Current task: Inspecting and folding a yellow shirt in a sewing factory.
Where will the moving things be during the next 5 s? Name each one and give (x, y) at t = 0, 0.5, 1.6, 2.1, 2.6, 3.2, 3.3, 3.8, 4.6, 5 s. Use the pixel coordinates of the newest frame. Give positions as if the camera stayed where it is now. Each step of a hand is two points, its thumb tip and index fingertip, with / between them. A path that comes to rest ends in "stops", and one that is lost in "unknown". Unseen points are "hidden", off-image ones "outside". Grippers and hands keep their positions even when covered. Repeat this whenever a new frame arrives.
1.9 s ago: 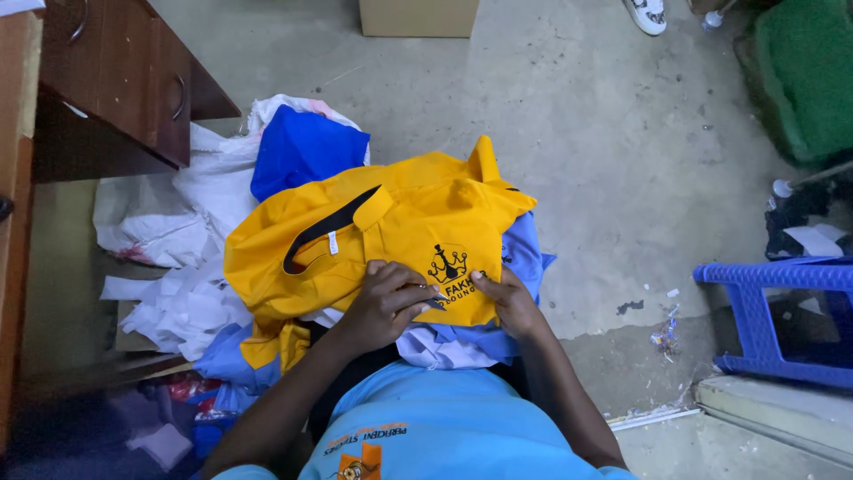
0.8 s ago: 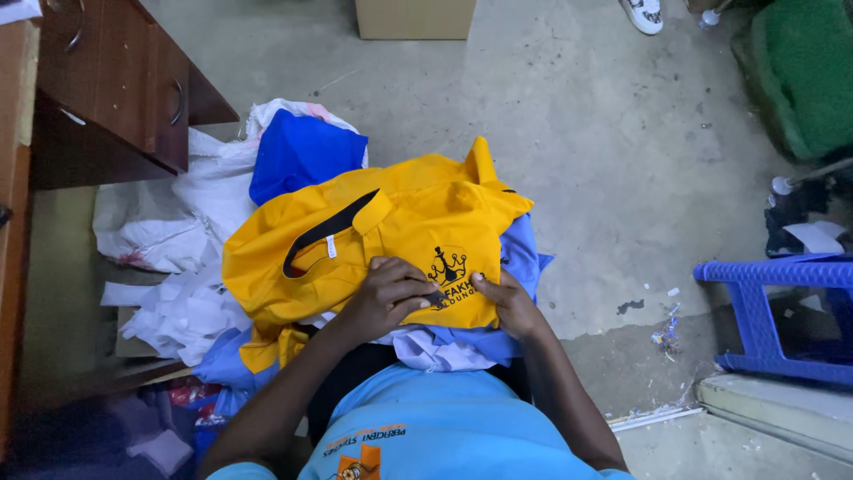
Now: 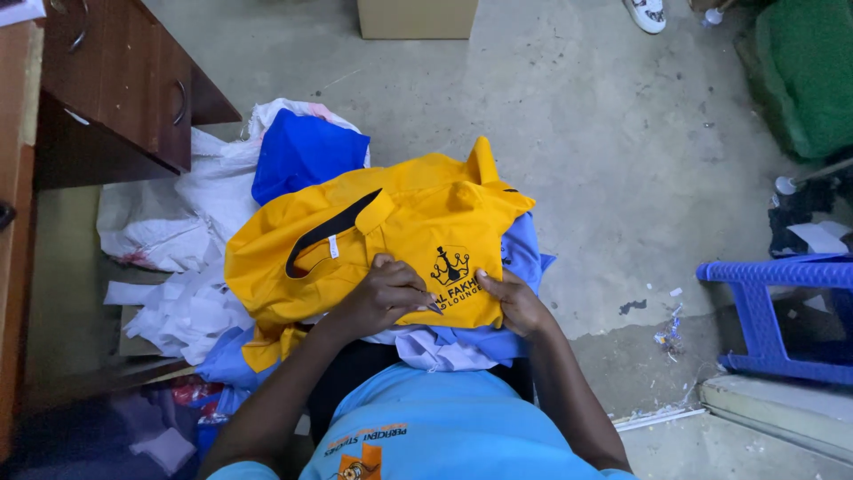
yellow shirt with black collar and logo: (386, 241) (387, 240) (388, 249) (398, 245) (400, 249) (416, 249) (406, 257) (401, 255) (399, 252) (396, 248)
yellow shirt with black collar and logo: (289, 345) (289, 345) (289, 345) (289, 345) (289, 345) (289, 345) (289, 345) (289, 345) (292, 367) (272, 356)
small black thread snips: (429, 305) (437, 299) (330, 214) (375, 237) (372, 266) (401, 253) (366, 242) hidden hidden hidden
left hand: (426, 306)/(430, 305) (436, 302)/(439, 296) (345, 209)/(335, 170) (390, 235)/(396, 207) (382, 268)/(388, 229) (398, 258)/(413, 238) (363, 248)/(374, 216) (229, 304)/(228, 299) (276, 326)/(278, 339) (232, 322)/(226, 320)
right hand: (471, 266)/(456, 276) (471, 264)/(456, 278) (498, 254)/(463, 256) (494, 258)/(464, 256) (515, 276)/(502, 255) (514, 256)/(529, 219) (459, 258)/(471, 214) (429, 262)/(428, 241) (426, 251)/(426, 239) (420, 248)/(424, 237)

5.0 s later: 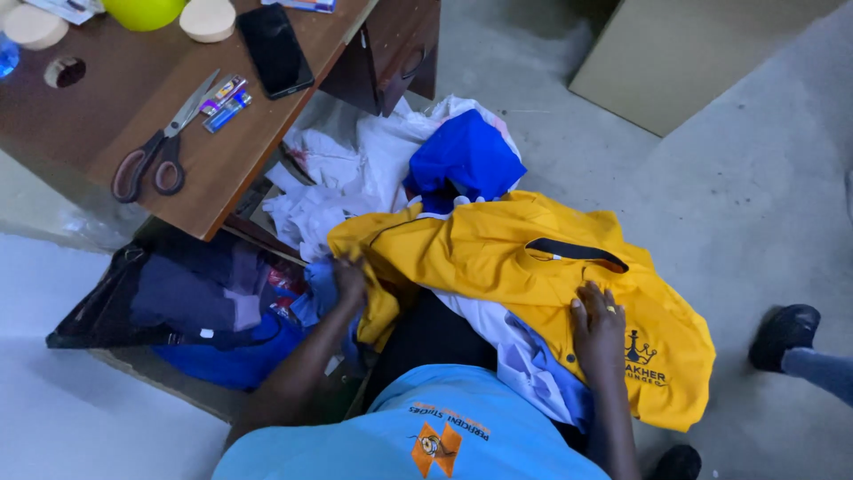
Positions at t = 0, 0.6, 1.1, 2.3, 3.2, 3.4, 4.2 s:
yellow shirt with black collar and logo: (546, 283) (698, 393) stops
yellow shirt with black collar and logo: (373, 300) (497, 259) (553, 267) (558, 277) (577, 293) (571, 292) (567, 293)
small black thread snips: hidden (563, 248) (489, 317) (542, 397) (564, 341) (599, 376) (598, 374)
left hand: (367, 255)/(361, 250) (598, 291)/(614, 260) (498, 314)/(493, 282) (550, 389)/(580, 398) (589, 341)/(599, 308) (594, 395)/(617, 356) (595, 392)/(608, 363)
right hand: (574, 297)/(578, 289) (545, 308)/(605, 244) (563, 301)/(584, 288) (660, 356)/(705, 330) (635, 358)/(622, 340) (636, 350)/(620, 333) (631, 359)/(622, 340)

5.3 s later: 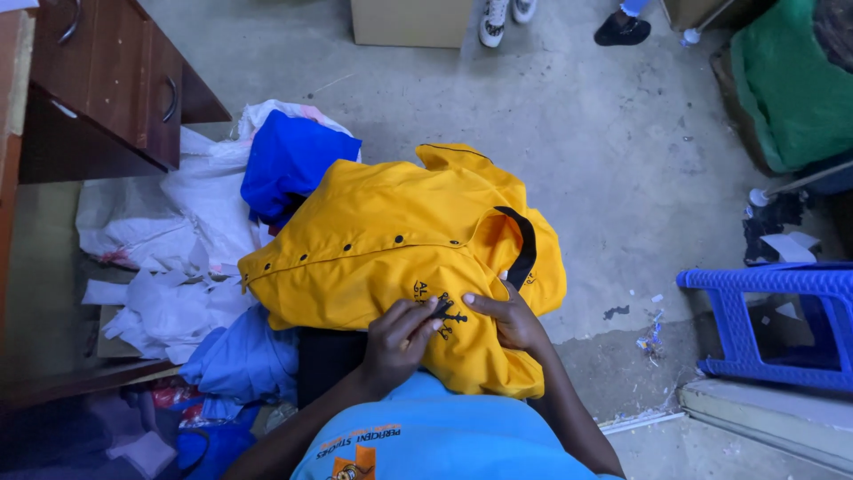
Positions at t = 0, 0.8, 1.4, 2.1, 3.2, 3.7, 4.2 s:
small black thread snips: (439, 309) (444, 314) (419, 300) (438, 310) (463, 341) (458, 328) (459, 327)
left hand: (438, 322)/(436, 301) (443, 326)/(439, 303) (429, 309)/(430, 290) (437, 319)/(436, 297) (457, 349)/(463, 329) (454, 338)/(459, 321) (457, 336)/(459, 323)
right hand: (465, 298)/(451, 277) (467, 301)/(458, 282) (463, 300)/(461, 288) (461, 302)/(455, 281) (474, 303)/(467, 286) (468, 309)/(461, 288) (468, 300)/(457, 287)

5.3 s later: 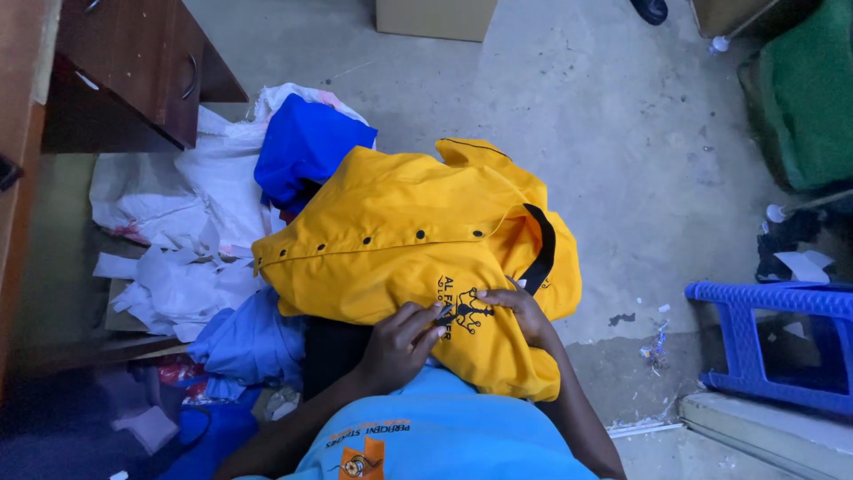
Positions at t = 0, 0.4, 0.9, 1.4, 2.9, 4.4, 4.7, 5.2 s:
small black thread snips: (444, 319) (456, 330) (436, 312) (438, 305) (437, 300) (438, 299) (434, 298) (440, 312)
left hand: (443, 328)/(444, 309) (456, 338)/(457, 322) (434, 323)/(437, 304) (438, 313)/(439, 296) (439, 307)/(441, 301) (437, 306)/(440, 297) (434, 303)/(438, 289) (441, 319)/(444, 304)
right hand: (489, 293)/(485, 278) (495, 287)/(489, 278) (500, 300)/(491, 284) (496, 309)/(488, 288) (483, 313)/(474, 292) (483, 314)/(471, 294) (495, 309)/(484, 293) (509, 299)/(498, 286)

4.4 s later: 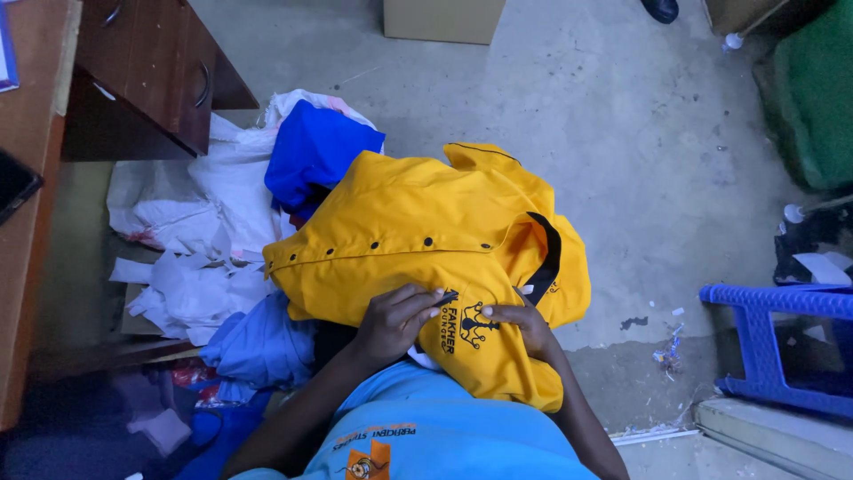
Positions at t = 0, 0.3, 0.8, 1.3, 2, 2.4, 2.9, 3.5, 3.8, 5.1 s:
small black thread snips: (443, 300) (439, 299) (445, 313) (439, 307) (437, 307) (438, 308) (438, 302) (434, 318) stops
left hand: (442, 307)/(445, 298) (439, 305)/(443, 290) (446, 320)/(449, 305) (437, 316)/(440, 301) (431, 315)/(436, 300) (435, 314)/(440, 300) (434, 311)/(438, 297) (432, 326)/(436, 310) stops
right hand: (489, 316)/(478, 295) (502, 310)/(491, 294) (516, 300)/(505, 287) (510, 304)/(500, 292) (510, 300)/(499, 296) (512, 300)/(500, 295) (512, 300)/(500, 294) (515, 302)/(501, 295) (515, 301)/(502, 295) (502, 324)/(498, 304)

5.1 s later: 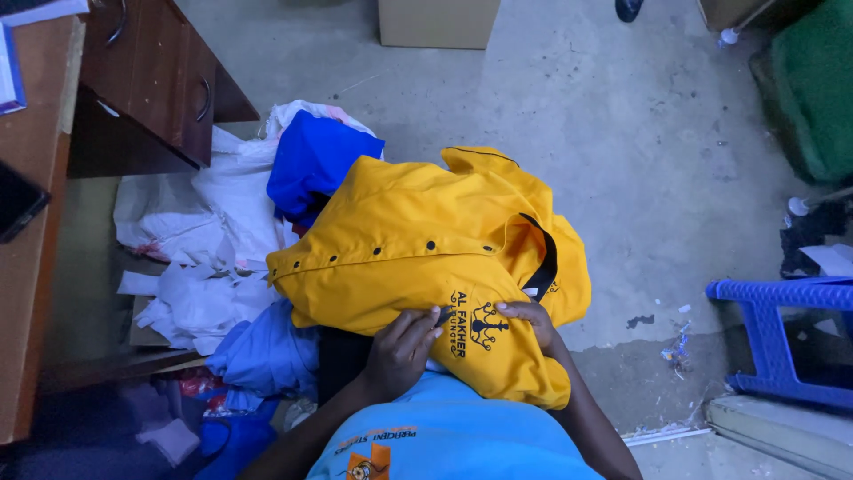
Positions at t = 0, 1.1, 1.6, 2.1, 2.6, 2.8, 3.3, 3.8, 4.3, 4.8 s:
small black thread snips: (440, 319) (441, 327) (440, 323) (442, 325) (440, 329) (441, 335) (443, 336) (444, 330) stops
left hand: (436, 329)/(439, 311) (439, 334)/(444, 317) (438, 332)/(441, 317) (440, 332)/(441, 323) (438, 339)/(441, 321) (437, 343)/(439, 321) (438, 344)/(444, 323) stops
right hand: (505, 327)/(501, 308) (518, 295)/(506, 294) (519, 299)/(508, 298) (512, 305)/(501, 301) (513, 307)/(503, 298) (505, 321)/(501, 303) (505, 324)/(500, 303) (514, 299)/(504, 298) stops

